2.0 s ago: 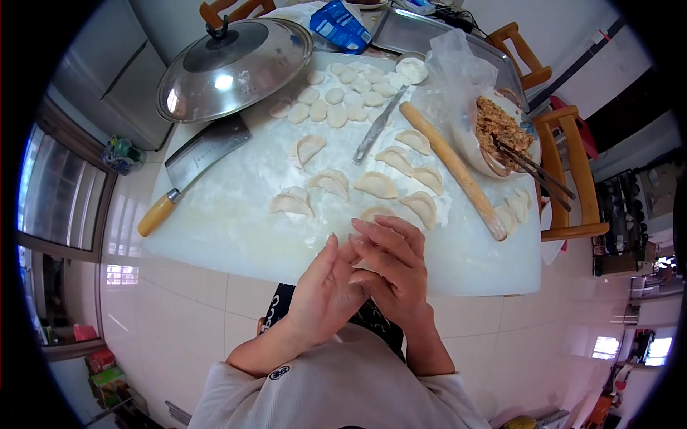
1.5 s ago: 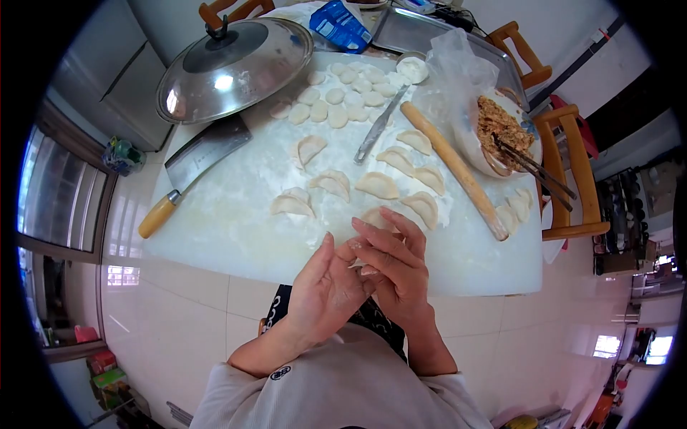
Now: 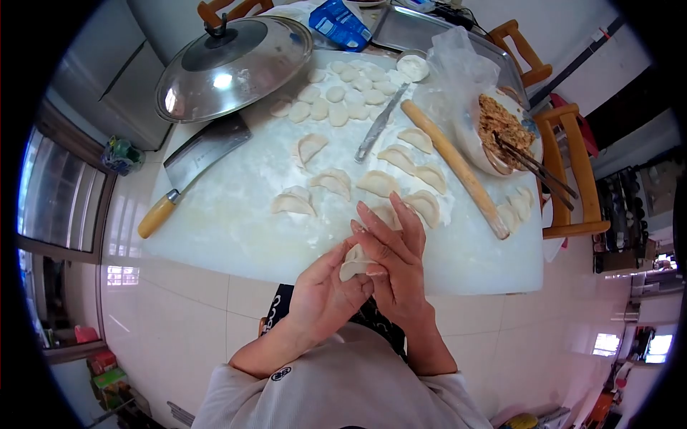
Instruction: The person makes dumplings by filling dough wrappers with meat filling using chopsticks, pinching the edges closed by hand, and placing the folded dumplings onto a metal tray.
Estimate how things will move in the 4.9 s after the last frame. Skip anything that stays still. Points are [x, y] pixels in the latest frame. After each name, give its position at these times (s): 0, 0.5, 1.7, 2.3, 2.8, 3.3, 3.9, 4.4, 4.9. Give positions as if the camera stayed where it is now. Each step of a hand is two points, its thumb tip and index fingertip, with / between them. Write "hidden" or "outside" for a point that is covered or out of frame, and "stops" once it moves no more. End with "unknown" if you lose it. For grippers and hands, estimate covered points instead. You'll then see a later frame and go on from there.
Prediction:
folded dumpling: [354, 263] [352, 257] [359, 264] [360, 268] [356, 267] [357, 270] [349, 268] [303, 250] [240, 210]
left hand: [335, 244]/[370, 230] [336, 238]/[372, 222] [342, 247]/[375, 233] [349, 251]/[381, 239] [340, 243]/[378, 234] [337, 240]/[376, 234] [323, 237]/[372, 235] [317, 259]/[322, 225] [250, 206]/[245, 180]
right hand: [366, 261]/[357, 226] [365, 264]/[373, 233] [373, 265]/[374, 256] [368, 265]/[368, 255] [363, 270]/[363, 262] [359, 274]/[361, 271] [351, 278]/[353, 276] [377, 261]/[371, 243] [356, 275]/[348, 270]

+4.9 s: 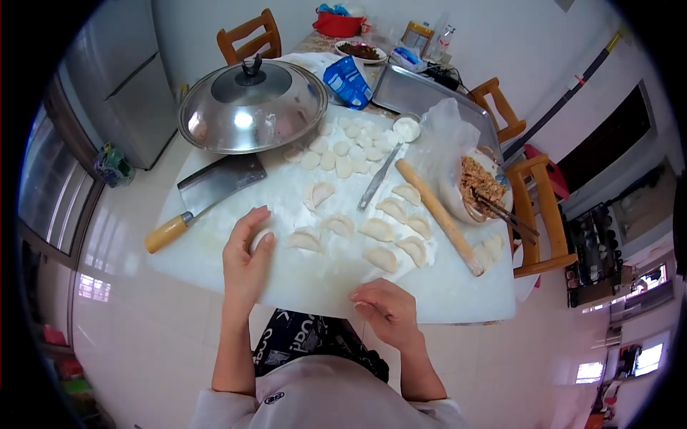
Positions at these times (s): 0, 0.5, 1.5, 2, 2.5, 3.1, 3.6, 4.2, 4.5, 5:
folded dumpling: [260, 240] [263, 243] [269, 242] [274, 245] [273, 249] [267, 252] stops
folded dumpling: [482, 255] [482, 255] [482, 255] [482, 255] [484, 252] [496, 267] [326, 222] [275, 205] stops
left hand: [269, 238]/[267, 214] [274, 247]/[270, 219] [275, 251]/[273, 228] [280, 254]/[282, 234] [281, 256]/[281, 240] [276, 251]/[277, 242] [268, 246]/[269, 240] [275, 256]/[271, 239] [273, 257]/[271, 240] [277, 254]/[274, 234]
right hand: [360, 302]/[355, 297] [358, 299]/[357, 296] [421, 292]/[418, 286] [504, 273]/[506, 265] [486, 256]/[491, 252] [508, 262]/[502, 256] [322, 230]/[318, 215] [335, 180]/[335, 171] [395, 175]/[396, 165] [407, 126]/[406, 123]

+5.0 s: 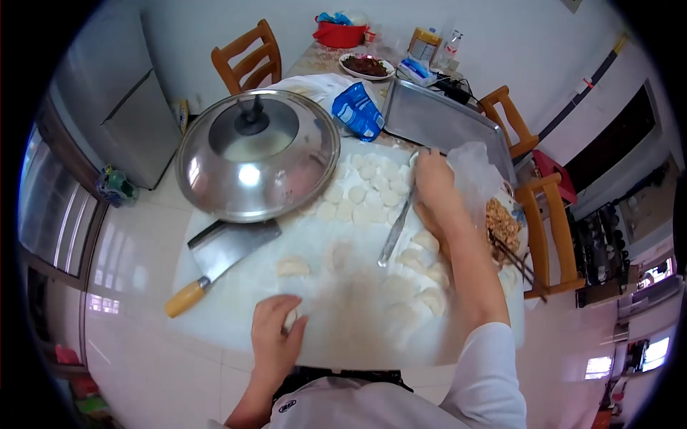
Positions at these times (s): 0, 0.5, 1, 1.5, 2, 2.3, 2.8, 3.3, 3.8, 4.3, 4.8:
metal ladle: [407, 207] [407, 207] [407, 207] [407, 207] [414, 195] [415, 193] [426, 200] [416, 250] [397, 194] [345, 171] [345, 171]
folded dumpling: [291, 317] [290, 310] [287, 312] [278, 304] [281, 306] [277, 302] [277, 301] [288, 282] [320, 280] [315, 269] [385, 232]
left hand: [301, 319]/[298, 303] [300, 313]/[292, 295] [293, 321]/[280, 299] [283, 315]/[271, 301] [287, 319]/[278, 296] [282, 311]/[275, 295] [283, 306]/[275, 296] [286, 278]/[291, 279] [313, 268]/[322, 272] [297, 257]/[315, 256] [313, 241]/[320, 235]
right hand: [424, 163]/[423, 160] [420, 166]/[418, 166] [403, 222]/[402, 214] [369, 256]/[365, 238] [407, 214]/[418, 202] [413, 205]/[418, 206] [433, 202]/[432, 203] [456, 275]/[459, 271] [419, 205]/[417, 213] [337, 240]/[324, 224] [377, 243]/[379, 230]

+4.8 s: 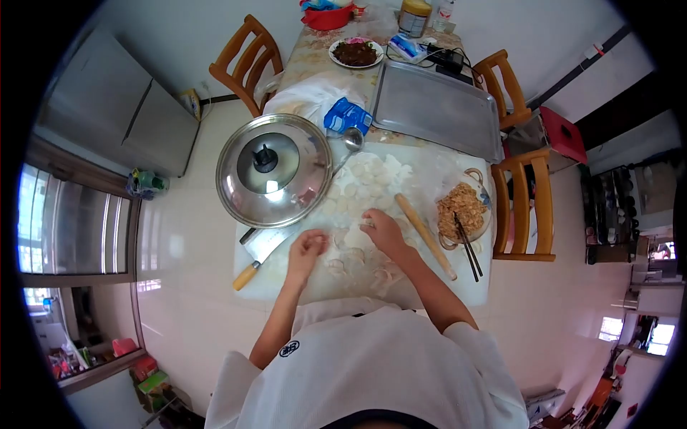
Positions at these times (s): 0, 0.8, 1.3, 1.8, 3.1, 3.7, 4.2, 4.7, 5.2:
folded dumpling: [366, 224] [372, 153] [386, 115] stops
folded dumpling: hidden hidden hidden hidden [366, 230] [391, 106] stops
left hand: [319, 239]/[323, 233] [293, 239]/[295, 237] [296, 238]/[296, 237] [297, 239]/[296, 237] [296, 238]/[297, 236] [297, 238]/[296, 236] [297, 238]/[295, 237] [296, 237]/[296, 235] [324, 247]/[317, 232]
right hand: [361, 232]/[363, 222] [370, 148]/[368, 149] [385, 116]/[386, 110] [391, 116]/[393, 108] [365, 235]/[364, 225] [390, 107]/[392, 103] [387, 107]/[387, 102] [369, 142]/[367, 136] [340, 242]/[330, 234]

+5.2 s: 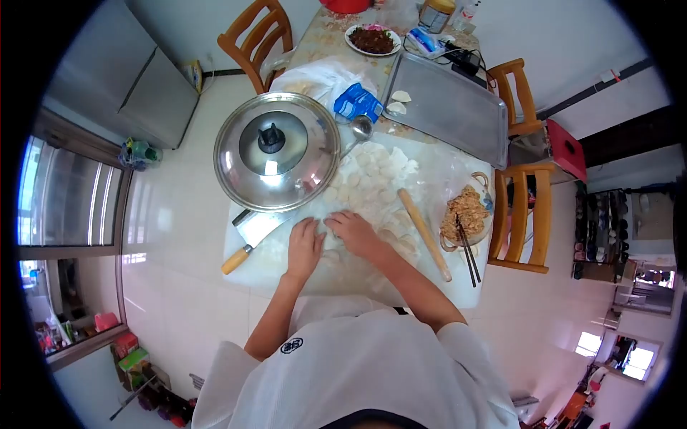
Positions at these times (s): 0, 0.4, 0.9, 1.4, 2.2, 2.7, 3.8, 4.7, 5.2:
folded dumpling: [320, 228] [319, 236] [345, 223] [398, 107] [401, 94] [406, 85] stops
folded dumpling: [334, 225] [359, 225] [376, 206] [430, 102] [415, 117] stops
folded dumpling: [351, 247] [351, 247] hidden hidden hidden hidden [355, 248] [350, 236] [395, 131]
folded dumpling: hidden hidden hidden hidden hidden hidden [385, 271] [367, 235] [428, 119]
left hand: [322, 237]/[317, 220] [320, 243]/[317, 230] [349, 229]/[348, 218] [405, 102]/[406, 101] [404, 92]/[406, 87] [405, 76]/[408, 71] [349, 256]/[355, 242] [346, 241]/[352, 228] [399, 132]/[400, 127]
right hand: [339, 233]/[330, 223] [358, 236]/[356, 226] [374, 210]/[376, 202] [432, 99]/[429, 94] [416, 116]/[416, 113] [416, 117]/[416, 112] [384, 272]/[387, 263] [371, 241]/[369, 234] [427, 124]/[427, 113]

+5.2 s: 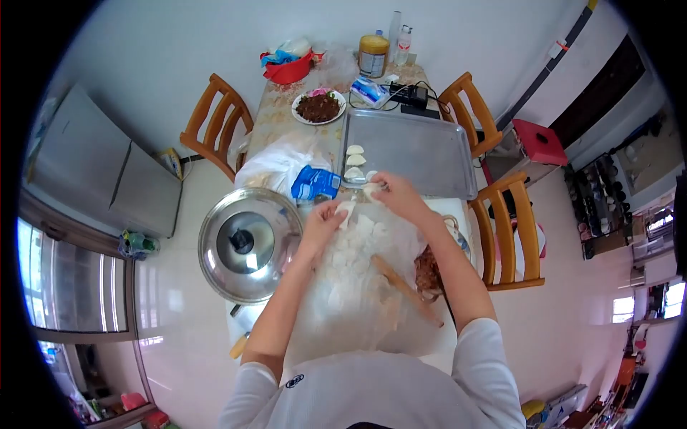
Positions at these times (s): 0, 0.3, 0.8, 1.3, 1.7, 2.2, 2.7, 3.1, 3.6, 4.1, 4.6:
folded dumpling: [345, 211] [363, 149] [371, 147] [375, 155] stops
folded dumpling: [372, 190] [384, 166] [373, 166] stops
folded dumpling: hidden hidden hidden hidden hidden hidden [325, 331] [344, 306] [337, 280] [350, 242] [349, 248]
folded dumpling: hidden hidden hidden hidden hidden hidden [385, 317] [370, 317] [371, 289] [388, 156] [373, 147]
left hand: [346, 212]/[348, 205] [363, 154]/[362, 146] [369, 149]/[370, 143] [372, 157]/[375, 151] [356, 164]/[360, 158] [327, 308]/[326, 298] [326, 339]/[327, 325] [343, 313]/[344, 301] [337, 280]/[341, 276] [349, 238]/[354, 237] [347, 243]/[352, 241]
right hand: [373, 195]/[372, 182] [387, 165]/[387, 157] [378, 168]/[374, 164] [383, 168]/[376, 160] [396, 167]/[391, 157] [377, 310]/[372, 296] [385, 324]/[391, 313] [368, 325]/[370, 315] [371, 300]/[368, 285] [385, 159]/[387, 154] [374, 148]/[374, 143]

